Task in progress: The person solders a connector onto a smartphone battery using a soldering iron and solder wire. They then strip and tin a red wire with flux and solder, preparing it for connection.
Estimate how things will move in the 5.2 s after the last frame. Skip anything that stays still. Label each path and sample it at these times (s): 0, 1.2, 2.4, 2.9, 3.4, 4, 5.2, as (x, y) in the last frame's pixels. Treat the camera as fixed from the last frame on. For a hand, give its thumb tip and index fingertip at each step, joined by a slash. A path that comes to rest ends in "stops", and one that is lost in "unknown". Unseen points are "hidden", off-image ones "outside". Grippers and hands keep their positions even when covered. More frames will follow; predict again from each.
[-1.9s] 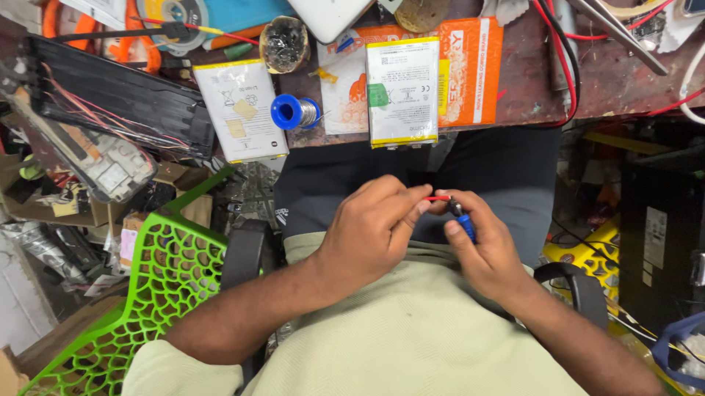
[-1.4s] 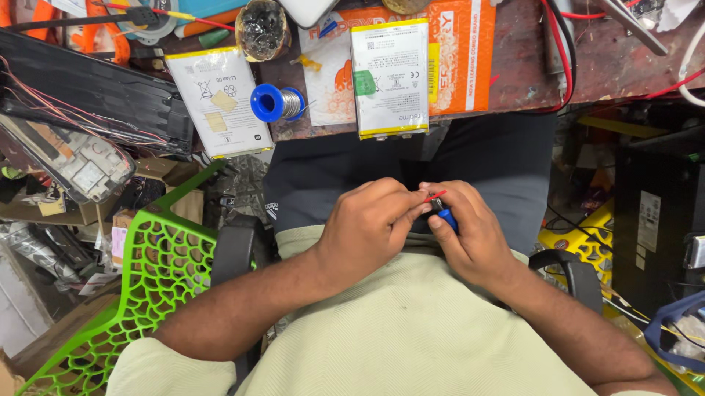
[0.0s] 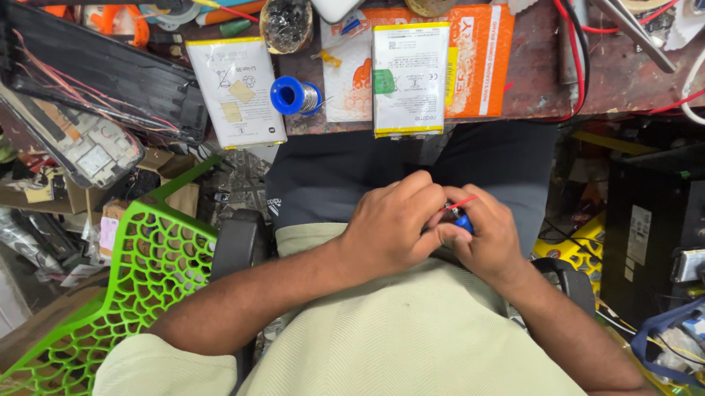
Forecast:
blue-handled wire cutters: (462, 222) (476, 196) (516, 81) stops
short red wire: (459, 204) (444, 191) (495, 203) hidden hidden (481, 226) (474, 193)
left hand: (460, 232)/(433, 214) (441, 205)/(432, 202) (402, 253)/(403, 213) (262, 281)/(223, 246) (288, 288)/(251, 255) (487, 277)/(483, 234) (482, 179)/(459, 186)
right hand: (438, 219)/(442, 192) (488, 182)/(475, 164) (523, 224)/(519, 210) (602, 262)/(596, 262) (596, 258)/(591, 260) (471, 231)/(456, 232) (473, 202)/(474, 192)

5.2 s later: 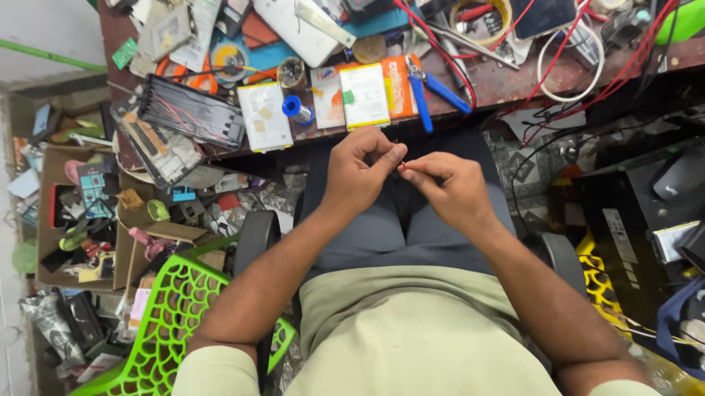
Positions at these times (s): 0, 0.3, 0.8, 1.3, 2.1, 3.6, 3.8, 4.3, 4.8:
short red wire: (402, 165) (406, 163) (406, 171) (416, 179) (413, 182) (406, 183) (417, 162) (426, 154) (457, 137)
round yellow flux tin: (369, 48) (369, 48) (369, 48) (369, 48) (369, 48) (369, 48) (369, 48) (363, 49) (380, 87)
left hand: (402, 148)/(388, 160) (402, 148)/(391, 158) (405, 154)/(393, 166) (409, 159)/(402, 153) (412, 167)/(407, 166) (403, 156)/(400, 155) (395, 115)/(392, 121) (398, 44)/(359, 59) (412, 95)/(377, 92)
right hand: (405, 174)/(405, 167) (407, 172)/(409, 162) (405, 181)/(413, 175) (411, 178)/(413, 174) (410, 183)/(412, 181) (403, 180)/(405, 175) (416, 164)/(423, 165) (423, 154)/(434, 158) (460, 128)/(453, 123)

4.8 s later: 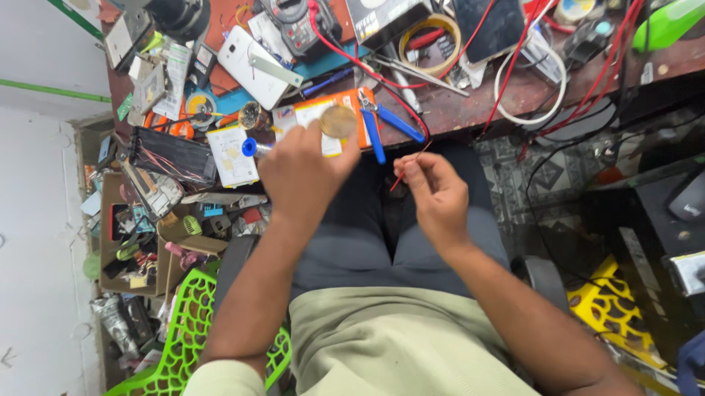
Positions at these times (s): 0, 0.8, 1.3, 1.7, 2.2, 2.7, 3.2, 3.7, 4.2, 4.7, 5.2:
short red wire: (405, 172) (381, 201) (350, 241) (349, 244) (347, 241) (352, 244) (351, 244) (354, 243) (353, 241) (358, 235) (358, 233)
round yellow flux tin: (338, 121) (355, 217) (322, 202) (324, 210) (325, 214) (330, 222) (334, 226) (335, 226) (329, 222) (304, 197) (321, 210)
left hand: (355, 134)/(320, 133) (358, 244)/(355, 193) (341, 225)/(313, 183) (341, 231)/(314, 193) (345, 234)/(314, 202) (351, 235)/(323, 210) (353, 236)/(326, 215) (355, 235)/(323, 215) (350, 228)/(318, 214) (330, 208)/(291, 190) (347, 217)/(304, 199)
right hand: (406, 163)/(401, 157) (385, 196)/(376, 195) (362, 258)/(360, 244) (356, 256)/(352, 242) (353, 252)/(351, 241) (364, 247)/(379, 239) (363, 246)/(384, 233) (355, 251)/(374, 231) (357, 251)/(359, 229) (361, 248)/(367, 227) (359, 246)/(366, 236)

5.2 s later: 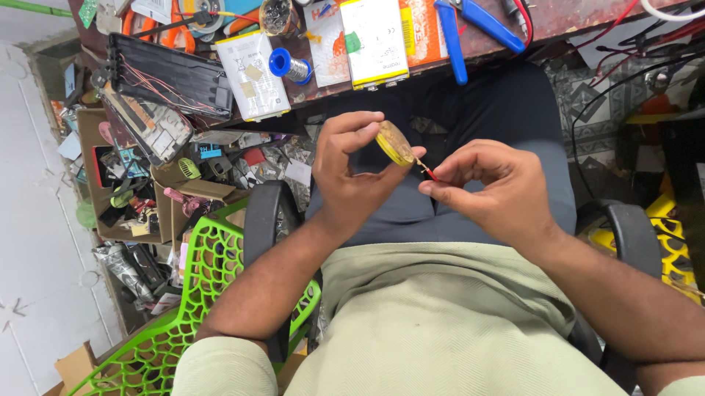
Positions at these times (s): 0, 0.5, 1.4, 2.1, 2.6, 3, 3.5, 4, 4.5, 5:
short red wire: (430, 173) (423, 178) (430, 178) (415, 170) (421, 172) (427, 175) (433, 177) (412, 165) (437, 149) (470, 93)
round yellow flux tin: (394, 144) (385, 143) (391, 144) (380, 137) (391, 142) (378, 131) (389, 137) (376, 129) (374, 111) (432, 14)
left hand: (420, 153)/(375, 130) (410, 147)/(365, 133) (414, 151)/(372, 134) (405, 141)/(360, 127) (413, 146)/(371, 135) (404, 136)/(358, 123) (410, 142)/(369, 131) (400, 134)/(357, 123) (399, 128)/(351, 80) (444, 42)/outside
right hand: (431, 189)/(440, 177) (427, 192)/(420, 168) (432, 196)/(416, 164) (440, 195)/(415, 165) (439, 187)/(414, 154) (446, 186)/(421, 155) (435, 193)/(414, 154) (448, 191)/(415, 161) (445, 172)/(453, 113) (472, 112)/(482, 73)

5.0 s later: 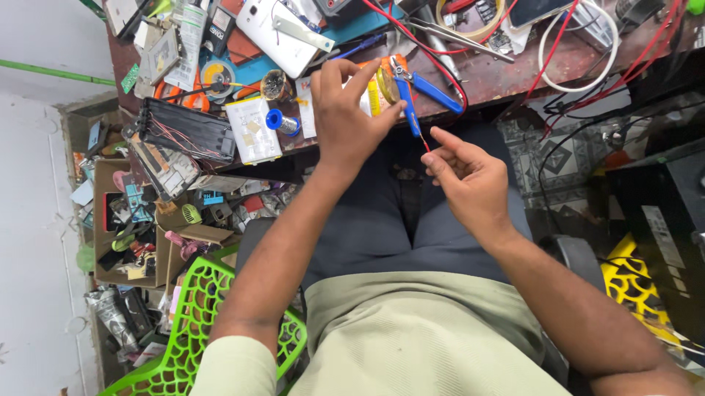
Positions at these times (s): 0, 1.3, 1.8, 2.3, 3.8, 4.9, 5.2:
short red wire: (425, 144) (404, 152) (376, 151) (317, 133) (297, 140) stops
round yellow flux tin: (388, 86) (370, 74) stops
soldering iron: hidden hidden hidden outside (381, 115) (396, 118) (397, 119)
left hand: (400, 105)/(376, 59) (393, 172)/(387, 174) (364, 161)/(355, 159) (303, 142)/(309, 142) (293, 154)/(292, 153) stops
right hand: (428, 159)/(434, 128) (483, 22)/(476, 25) outside outside (376, 119)/(387, 113) (382, 108)/(404, 112) (382, 110)/(404, 114)

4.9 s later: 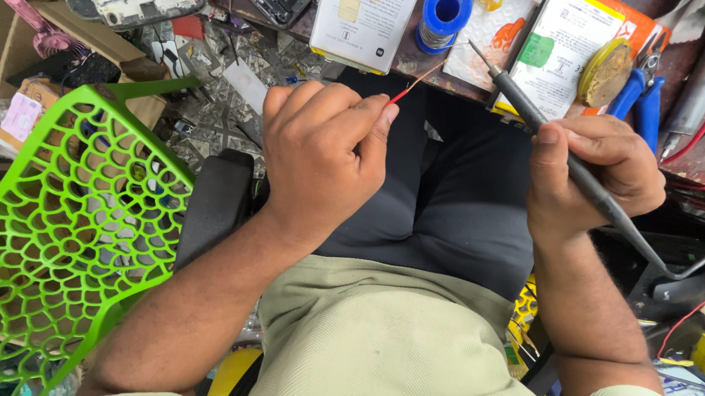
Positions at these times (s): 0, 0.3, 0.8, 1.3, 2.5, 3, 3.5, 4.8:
short red wire: (407, 90) (406, 90) (405, 89) (405, 90) (401, 92) (423, 105) stops
soldering iron: (556, 145) (556, 147) (562, 146) (562, 147) (571, 163) (511, 191) (504, 192) (512, 176)
left hand: (392, 108)/(386, 108) (392, 107)/(385, 107) (392, 105)/(384, 108) (393, 104)/(385, 110) (389, 107)/(381, 112) (406, 126)/(397, 118) stops
right hand: (551, 120)/(572, 145) (550, 122)/(569, 146) (559, 120)/(579, 145) (562, 120)/(583, 143) (567, 151)/(604, 159) (497, 197)/(535, 205) (488, 196)/(526, 205) (488, 180)/(532, 206)

